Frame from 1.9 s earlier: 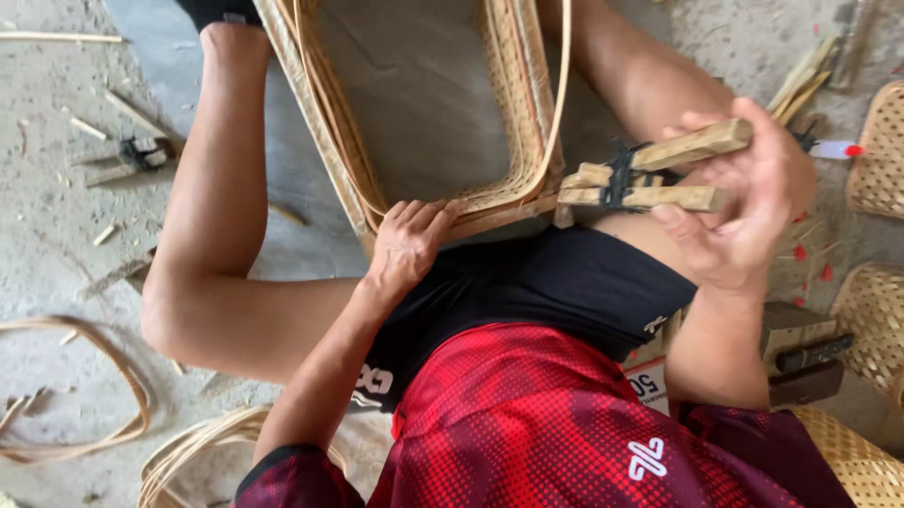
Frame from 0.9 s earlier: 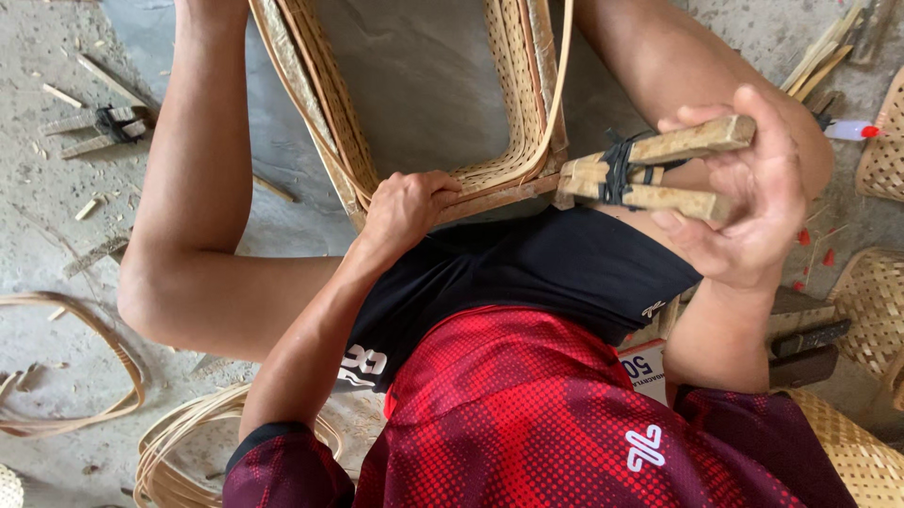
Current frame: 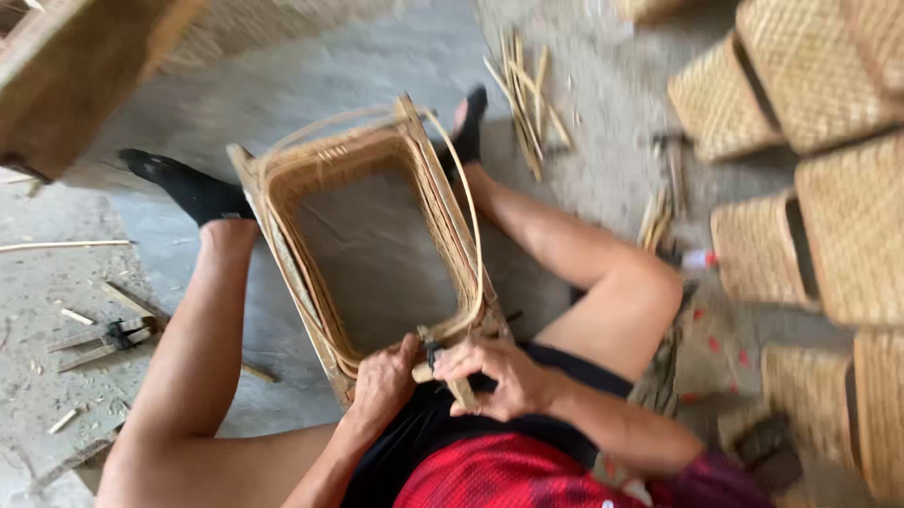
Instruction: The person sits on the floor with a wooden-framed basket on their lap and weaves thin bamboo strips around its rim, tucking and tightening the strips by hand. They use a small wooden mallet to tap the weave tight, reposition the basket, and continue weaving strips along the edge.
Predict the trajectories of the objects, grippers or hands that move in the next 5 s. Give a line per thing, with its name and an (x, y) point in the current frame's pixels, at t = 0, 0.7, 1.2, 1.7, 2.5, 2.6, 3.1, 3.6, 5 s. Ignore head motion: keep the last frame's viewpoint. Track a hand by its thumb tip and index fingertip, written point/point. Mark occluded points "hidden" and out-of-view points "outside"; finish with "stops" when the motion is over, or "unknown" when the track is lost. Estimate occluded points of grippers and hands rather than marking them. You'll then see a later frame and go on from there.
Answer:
thin bamboo rim strip: (459, 169) (478, 260) (239, 318) (246, 290) (338, 183) (340, 184) (336, 187) (346, 174) (289, 237)
woven basket in wooden frame: (374, 247) (365, 258) (359, 267) (361, 252) (371, 245) (372, 245) (373, 244) (373, 240) (368, 237)
left hand: (418, 359)/(411, 348) (463, 342)/(469, 326) (449, 354)/(473, 339) (445, 329)/(463, 318) (305, 207)/(292, 211) (302, 209)/(292, 213) (309, 207)/(294, 213) (312, 198)/(303, 197) (334, 262)/(331, 286)

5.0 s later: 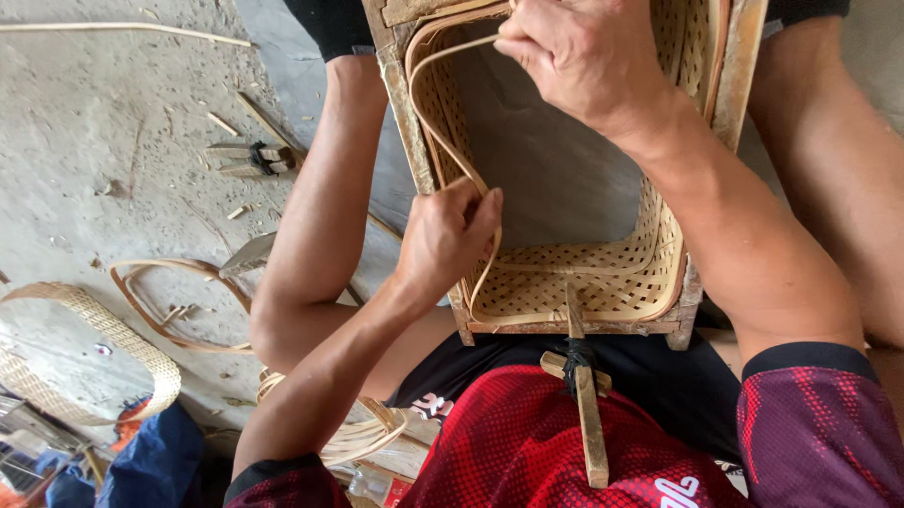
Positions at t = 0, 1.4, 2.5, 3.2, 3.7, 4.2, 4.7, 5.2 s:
thin bamboo rim strip: (438, 134) (492, 239) (446, 141) (451, 109) (454, 115) (457, 109) (428, 134) (415, 123)
woven basket in wooden frame: (558, 162) (575, 166) (577, 164) (566, 173) (567, 182) (562, 195) (531, 165) (499, 136)
left hand: (494, 187)/(482, 217) (505, 147)/(488, 172) (510, 181)/(490, 153) (510, 186)/(478, 147) (501, 184)/(483, 141) (506, 177)/(479, 131) (468, 169)/(427, 134) (448, 158)/(418, 134)
right hand: (507, 44)/(525, 46) (507, 315)/(510, 291) (377, 31)/(393, 30) outside (562, 14)/outside (610, 11)/outside outside (868, 309)/(900, 311)

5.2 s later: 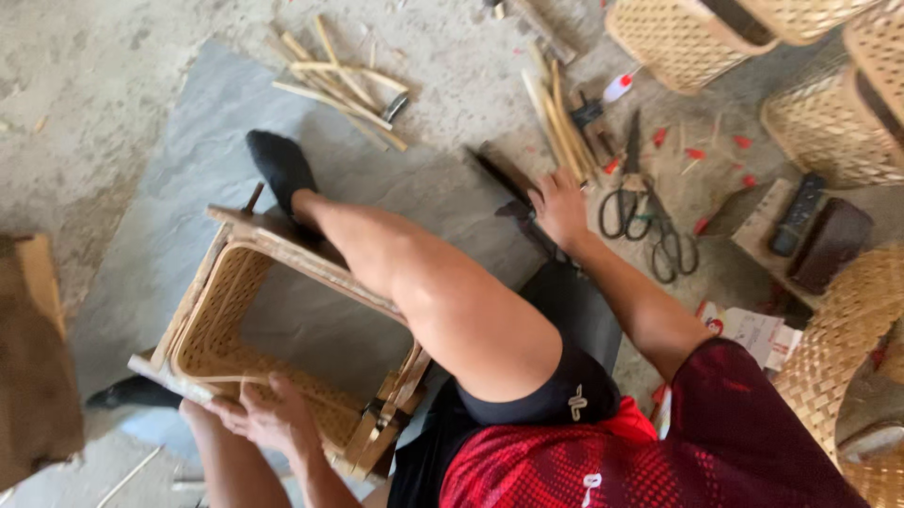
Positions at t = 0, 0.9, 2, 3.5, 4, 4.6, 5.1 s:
thin bamboo rim strip: (226, 378) (277, 346) (277, 346) (295, 353) (290, 348) (289, 351) (269, 337)
woven basket in wooden frame: (297, 339) (312, 307) (298, 308) (282, 313) (274, 313) (292, 309) (295, 306)
dark-bladed knife: (508, 183) (188, 167) (216, 203) hidden hidden hidden hidden
left hand: (273, 376)/(253, 382) (200, 279)/(199, 272) (212, 283)/(206, 264) (330, 238)/(335, 249) (321, 245)/(320, 253) (309, 285)/(306, 280) (278, 342)/(207, 380)
right hand: (527, 195)/(536, 180) (245, 150)/(221, 147) (234, 188)/(246, 172) (265, 217)/(257, 178) unknown

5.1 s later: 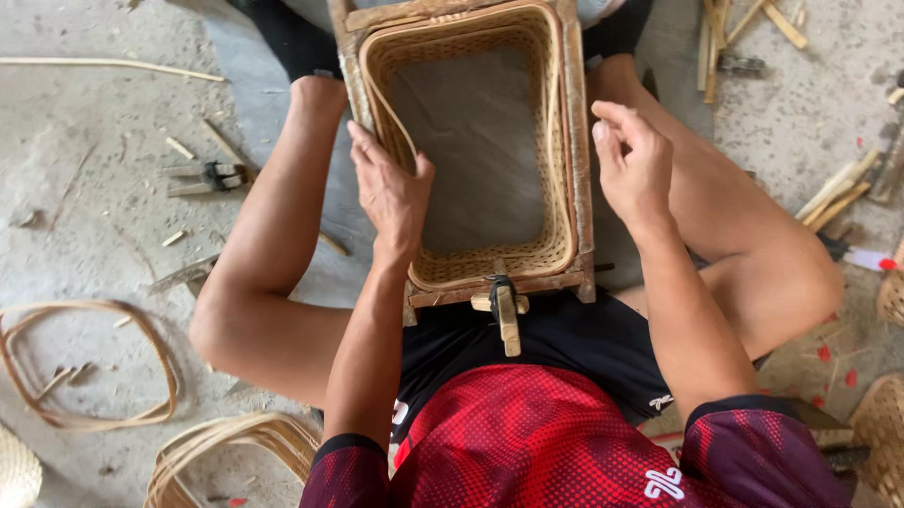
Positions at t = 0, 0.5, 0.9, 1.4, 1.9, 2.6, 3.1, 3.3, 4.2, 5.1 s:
wooden clamp with black rubber binding: (504, 306) (503, 314) (748, 53) (733, 73) stops
thin bamboo rim strip: (403, 134) (406, 129) (403, 128) (399, 138) (407, 154) (397, 126) (391, 111) (387, 86) (392, 109) (386, 137)
woven basket in wooden frame: (470, 148) (477, 155) (473, 144) (478, 172) (482, 180) (471, 145) (477, 141) (480, 134) (473, 132) (469, 174)
left hand: (422, 157)/(344, 121) (426, 155)/(343, 118) (424, 150)/(341, 110) (421, 155)/(339, 117) (418, 167)/(346, 130) (414, 162)/(349, 122) (410, 144)/(353, 108) (404, 129)/(345, 91) (408, 141)/(350, 102) (402, 149)/(347, 117)
right hand: (590, 127)/(589, 107) (501, 357)/(481, 300) (708, 101)/(774, 34) (493, 298)/(496, 278) (488, 294)/(494, 287) (483, 279)/(487, 272) (484, 254)/(488, 248) (482, 238)/(487, 235) (480, 256)/(467, 221) (478, 274)/(482, 267)

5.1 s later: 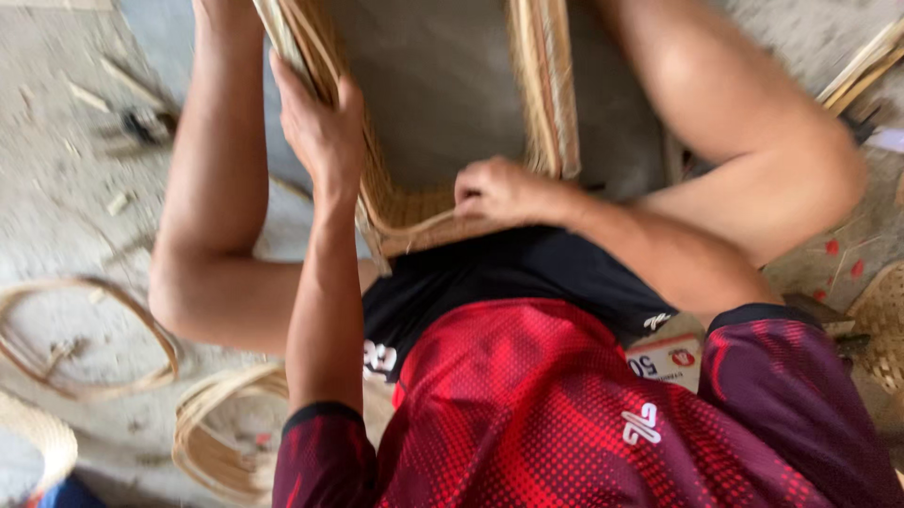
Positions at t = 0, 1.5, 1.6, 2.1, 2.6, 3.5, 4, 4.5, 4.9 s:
thin bamboo rim strip: (322, 54) (336, 62) (338, 69) (337, 76) (306, 48) (352, 126) (347, 82) (345, 76) (323, 29)
woven basket in wooden frame: (431, 92) (427, 30) (428, 37) (419, 39) (408, 43) (431, 96) (427, 51) (428, 49) (418, 28)
left hand: (343, 68)/(263, 31) outside/(562, 11) outside/(552, 24) outside/(531, 31) (306, 57)/(268, 32) (478, 199)/(479, 187) (563, 187)/(546, 184) (553, 174)/(539, 165) (356, 70)/(313, 46)

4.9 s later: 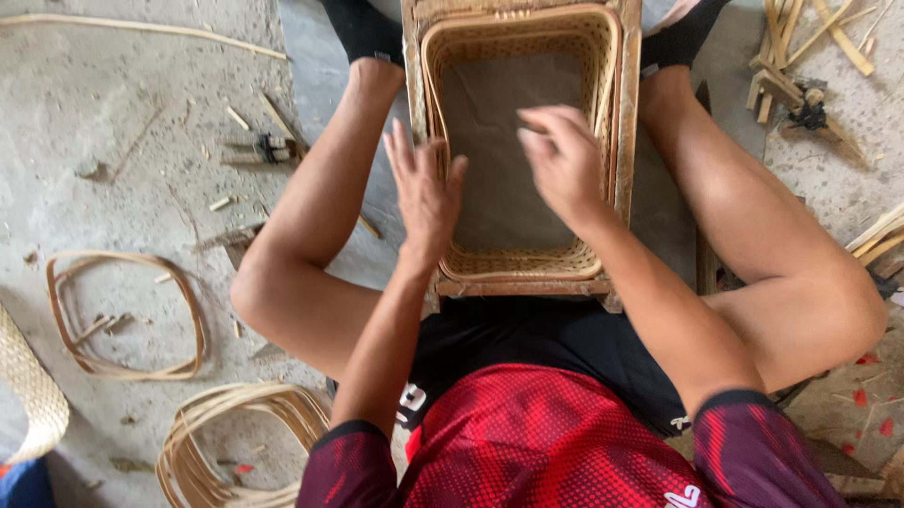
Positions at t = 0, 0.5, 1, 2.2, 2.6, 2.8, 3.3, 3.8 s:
thin bamboo rim strip: (442, 127) (437, 123) (409, 140) (412, 127) (432, 79) (433, 78) (442, 83) (441, 104)
woven basket in wooden frame: (520, 141) (517, 149) (491, 171) (494, 170) (528, 134) (521, 124) (526, 135) (516, 155)
dark tapered wooden mallet: hidden hidden hidden (762, 255) (838, 22) (612, 6) outside (493, 53)
left hand: (458, 160)/(432, 136) (446, 166)/(439, 154) (421, 175)/(389, 147) (425, 171)/(398, 150) (446, 116)/(402, 94) (450, 114)/(404, 88) (454, 125)/(409, 96) (456, 129)/(403, 92)
right hand: (524, 124)/(525, 108) (419, 24)/(423, 32) outside (747, 270)/(784, 257) (750, 104)/(764, 63) (593, 79)/(579, 46) (469, 18)/outside (473, 94)/(469, 72)

